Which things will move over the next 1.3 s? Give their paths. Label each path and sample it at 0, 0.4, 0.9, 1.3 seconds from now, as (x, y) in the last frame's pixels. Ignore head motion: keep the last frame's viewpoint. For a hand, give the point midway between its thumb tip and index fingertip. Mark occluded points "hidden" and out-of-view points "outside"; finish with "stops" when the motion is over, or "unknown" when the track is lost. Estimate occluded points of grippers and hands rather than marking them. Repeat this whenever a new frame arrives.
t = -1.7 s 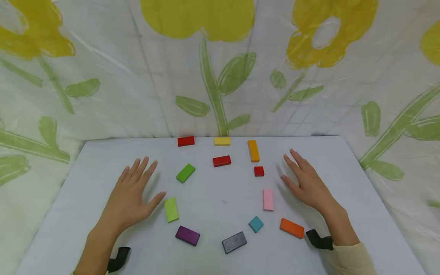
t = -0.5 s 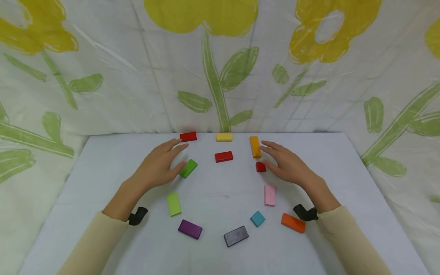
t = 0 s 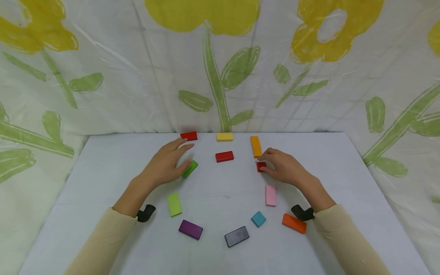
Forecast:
left hand: (189, 154) (189, 152) (193, 146) (209, 141)

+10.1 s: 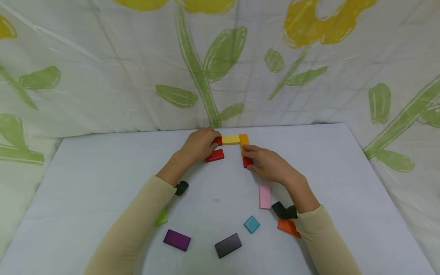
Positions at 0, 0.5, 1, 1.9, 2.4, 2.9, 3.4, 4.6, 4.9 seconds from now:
red rectangular block: (215, 156) (215, 156) (217, 155) (230, 161) (236, 162) (236, 162) (236, 162) stops
left hand: (216, 142) (215, 145) (217, 157) (230, 162) (236, 163) (237, 163) (237, 164) (186, 161) (174, 164)

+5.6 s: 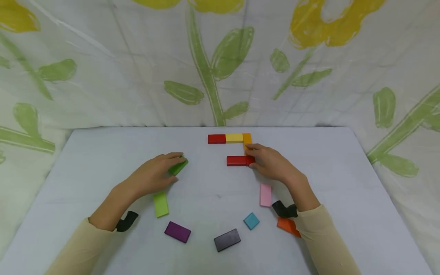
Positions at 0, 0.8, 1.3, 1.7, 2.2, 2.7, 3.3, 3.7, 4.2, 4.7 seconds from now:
green block: (178, 167) (183, 169) (204, 171) (214, 170) (214, 166) (217, 166) stops
left hand: (177, 170) (179, 170) (201, 172) (211, 171) (216, 168) (216, 169) (219, 166) stops

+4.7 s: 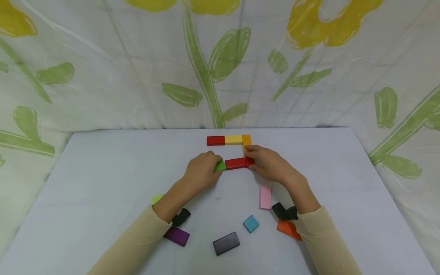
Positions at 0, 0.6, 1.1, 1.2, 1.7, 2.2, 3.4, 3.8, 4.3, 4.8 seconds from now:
light lime-green block: (157, 199) (157, 199) (157, 199) (157, 199) (157, 199) (157, 199) (164, 206) (174, 201) (198, 194) (203, 189)
left hand: (218, 169) (219, 169) (218, 169) (219, 169) (213, 168) (179, 182) (158, 208) (167, 203) (193, 196) (199, 191)

